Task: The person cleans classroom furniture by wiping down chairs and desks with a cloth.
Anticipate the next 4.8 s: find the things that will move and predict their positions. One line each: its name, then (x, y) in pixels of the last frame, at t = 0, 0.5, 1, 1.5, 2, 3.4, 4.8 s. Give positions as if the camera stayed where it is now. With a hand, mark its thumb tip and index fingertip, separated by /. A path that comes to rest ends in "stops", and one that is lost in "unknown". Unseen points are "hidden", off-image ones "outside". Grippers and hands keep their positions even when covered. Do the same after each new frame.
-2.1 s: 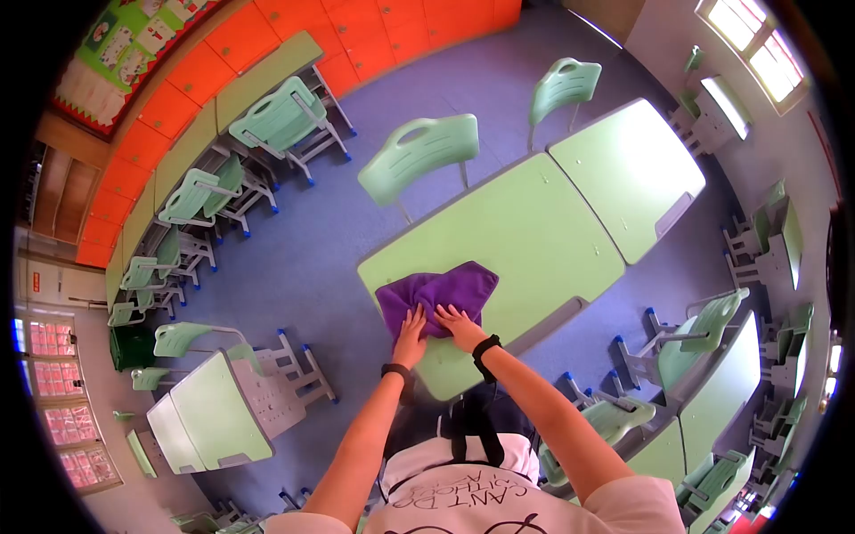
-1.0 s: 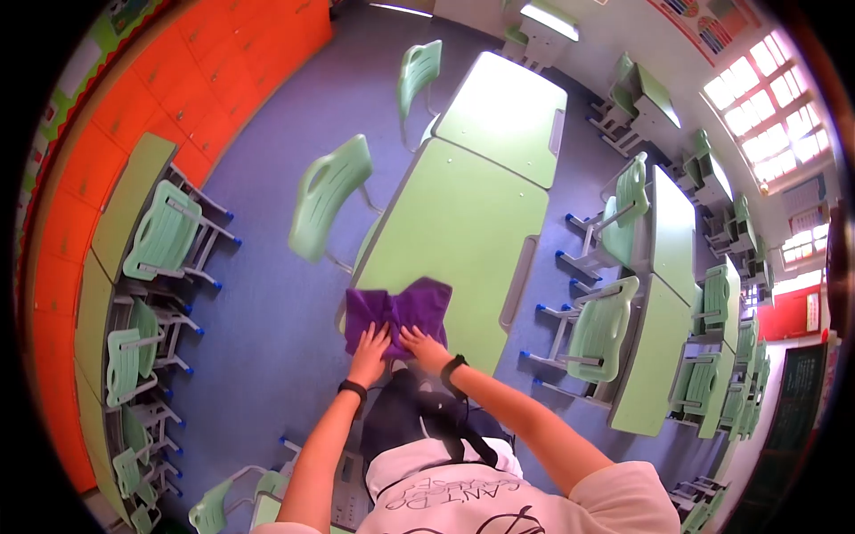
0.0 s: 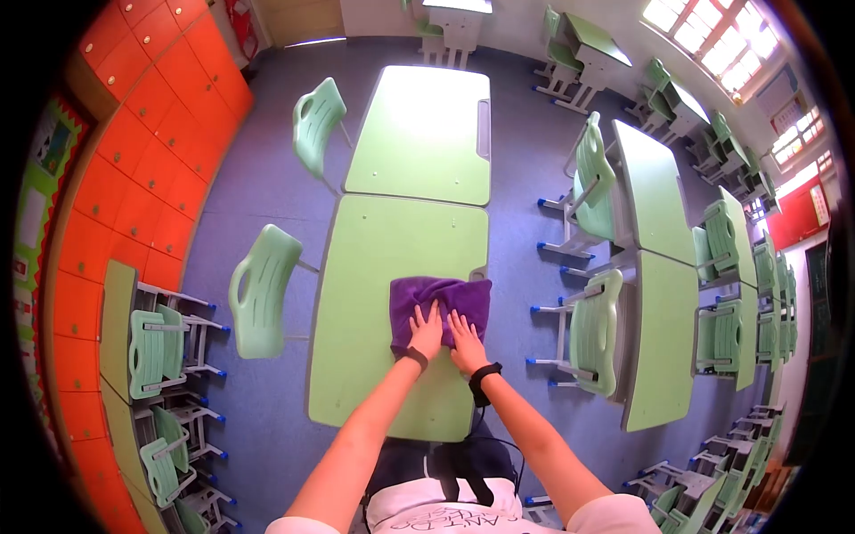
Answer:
purple cloth: (440, 308) (445, 225) (377, 232) (345, 297) (343, 374) (428, 401) (247, 409)
left hand: (434, 334)/(437, 307) (435, 252)/(441, 224) (355, 271)/(359, 239) (340, 345)/(329, 320) (350, 420)/(334, 396) (415, 441)/(427, 420) (233, 410)/(238, 399)
right hand: (454, 351)/(451, 316) (464, 251)/(459, 221) (390, 258)/(381, 232) (355, 322)/(341, 304) (372, 397)/(350, 380) (457, 439)/(435, 420) (257, 408)/(259, 402)

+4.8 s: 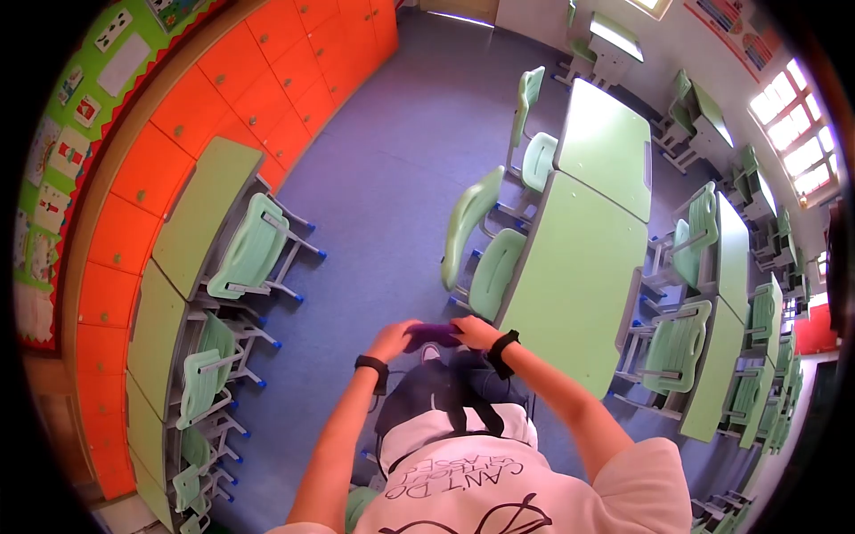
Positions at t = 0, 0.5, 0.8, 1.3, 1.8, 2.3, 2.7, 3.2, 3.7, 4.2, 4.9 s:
purple cloth: (433, 335) (452, 219) (501, 119) (485, 187) (445, 252) (436, 352) (541, 333) (554, 352) (600, 362) (616, 382) (680, 413)
left hand: (410, 334)/(420, 323) (422, 214)/(429, 203) (480, 126)/(496, 118) (441, 216)/(451, 208) (411, 280)/(428, 277) (425, 333)/(436, 335) (510, 342)/(534, 336) (518, 361)/(540, 355) (572, 368)/(591, 362) (606, 382)/(619, 382) (677, 405)/(678, 404)
right hand: (452, 335)/(452, 330) (478, 208)/(470, 197) (529, 144)/(524, 125) (474, 213)/(479, 181) (451, 287)/(447, 252) (459, 364)/(457, 350) (548, 366)/(556, 346) (542, 389)/(545, 369) (587, 400)/(595, 378) (620, 417)/(622, 399) (684, 423)/(683, 414)

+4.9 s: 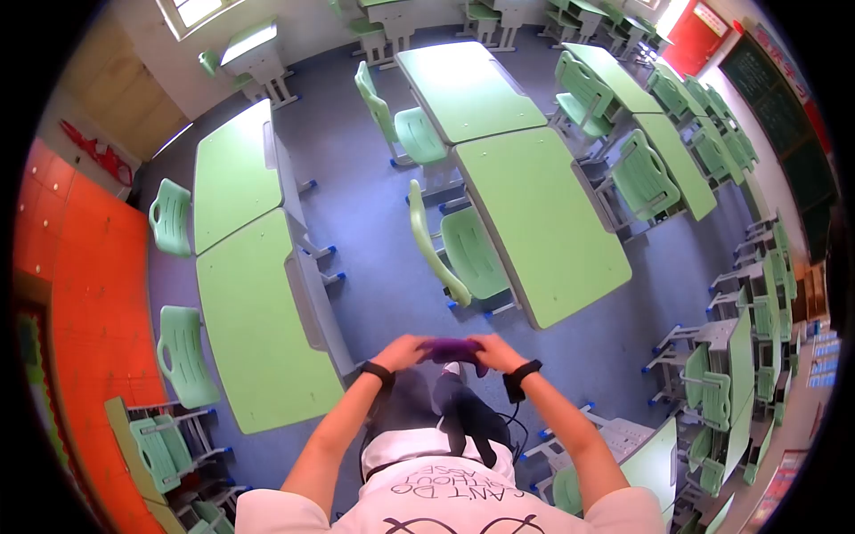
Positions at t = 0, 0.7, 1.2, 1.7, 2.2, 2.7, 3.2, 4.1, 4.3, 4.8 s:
purple cloth: (452, 351) (428, 181) (413, 183) (412, 200) (424, 231) (492, 319) (607, 268) (536, 232) (519, 205) (514, 184)
left hand: (428, 352)/(438, 343) (404, 169)/(410, 159) (406, 214)/(406, 205) (405, 236)/(408, 219) (421, 269)/(423, 265) (482, 337)/(484, 335) (585, 274)/(597, 259) (523, 269)/(526, 244) (512, 239)/(513, 216) (510, 214)/(509, 193)
right hand: (476, 353)/(464, 345) (457, 169)/(447, 158) (431, 197)/(412, 178) (431, 226)/(417, 200) (449, 263)/(431, 240) (528, 330)/(512, 324) (626, 280)/(622, 264) (549, 270)/(539, 246) (537, 235)/(524, 218) (532, 216)/(520, 195)

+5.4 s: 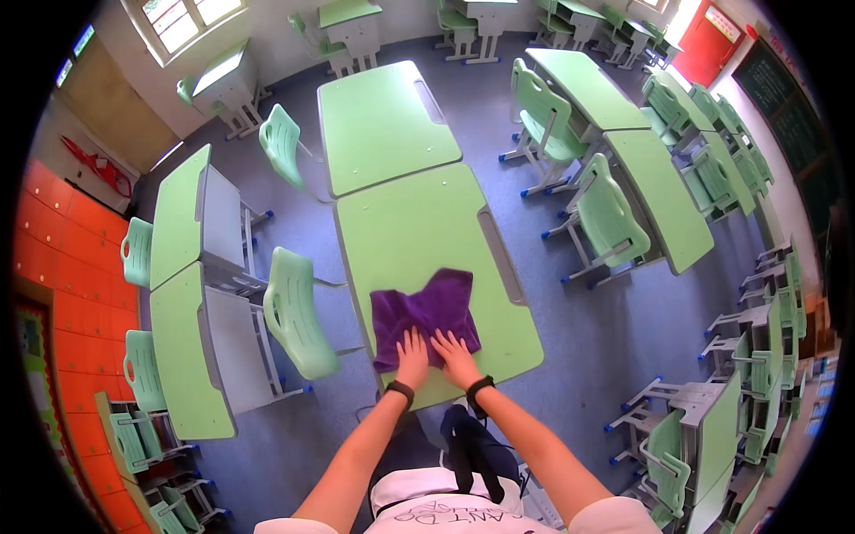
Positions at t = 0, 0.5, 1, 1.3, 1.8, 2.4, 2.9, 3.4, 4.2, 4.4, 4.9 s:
purple cloth: (425, 319) (478, 354) (478, 332) (475, 324) (478, 343) (533, 365) (621, 351) (674, 271) (636, 136) (612, 133) (617, 187)
left hand: (422, 360)/(419, 334) (468, 397)/(470, 371) (465, 369)/(470, 348) (468, 371)/(470, 337) (472, 382)/(469, 358) (533, 397)/(530, 388) (623, 344)/(617, 339) (677, 283)/(677, 277) (632, 139)/(634, 129) (606, 150)/(608, 135) (614, 207)/(609, 194)
right hand: (447, 363)/(432, 339) (501, 397)/(489, 375) (491, 383)/(485, 351) (487, 367)/(481, 338) (496, 379)/(488, 366) unknown

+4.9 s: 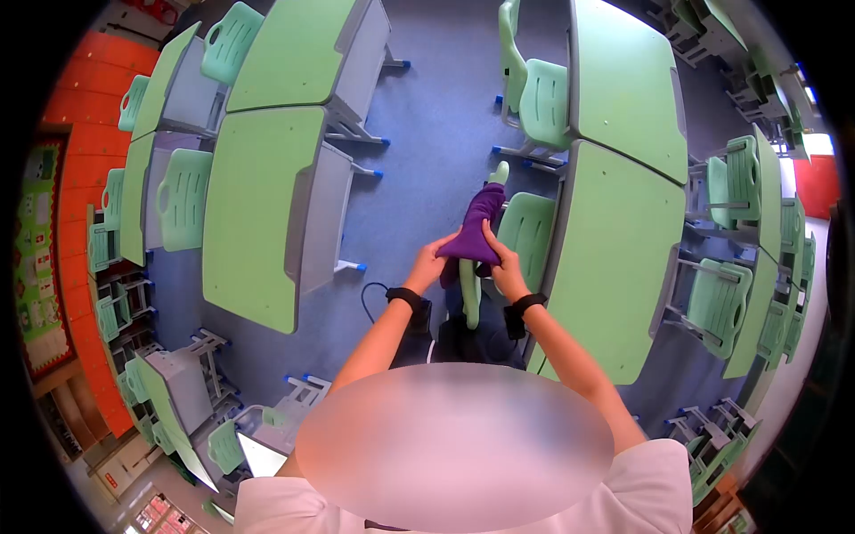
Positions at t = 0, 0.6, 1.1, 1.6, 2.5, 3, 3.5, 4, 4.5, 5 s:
purple cloth: (477, 230) (479, 198) (493, 202) (471, 268) (488, 377) (582, 369) (576, 359) (579, 330) (602, 242) (616, 187)
left hand: (450, 251)/(460, 231) (456, 193)/(467, 182) (454, 236)/(472, 207) (435, 297)/(454, 277) (466, 370)/(477, 363) (536, 385)/(557, 377) (540, 387)/(556, 365) (551, 358)/(561, 335) (580, 271)/(588, 242) (598, 208)/(606, 180)
right hand: (493, 262)/(482, 223) (510, 196)/(494, 178) (512, 230)/(501, 193) (492, 303)/(477, 268) (526, 376)/(516, 363) (600, 394)/(600, 381) (578, 391)/(584, 374) (565, 361)/(573, 336) (593, 278)/(599, 245) (608, 216)/(614, 185)

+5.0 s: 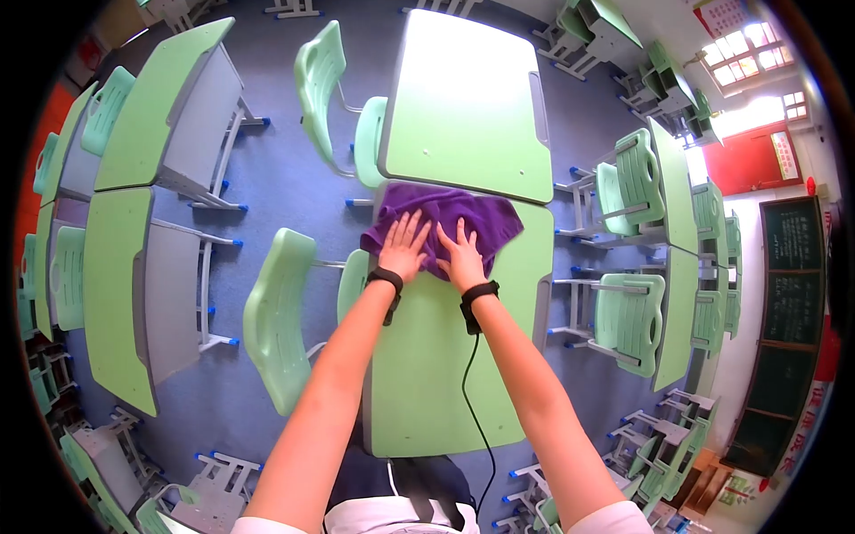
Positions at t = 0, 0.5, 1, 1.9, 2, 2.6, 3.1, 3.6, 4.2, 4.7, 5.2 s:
purple cloth: (442, 227) (452, 224) (517, 258) (503, 404) (496, 414) (432, 438) (447, 432) (542, 427) (613, 433) (686, 365) (665, 292)
left hand: (424, 256)/(428, 221) (429, 252)/(434, 220) (504, 293)/(511, 266) (480, 435)/(490, 416) (473, 445)/(483, 426) (402, 469)/(416, 458) (421, 465)/(439, 452) (521, 447)/(535, 437) (611, 428)/(610, 421) (677, 357)/(680, 350) (656, 305)/(667, 292)
right hand: (437, 263)/(437, 225) (445, 260)/(449, 221) (518, 287)/(528, 257) (497, 433)/(508, 413) (489, 442)/(499, 424) (442, 457)/(430, 445) (463, 455)/(458, 445) (554, 442)/(551, 438) (620, 434)/(619, 428) (694, 375)/(698, 364) (668, 304)/(673, 285)

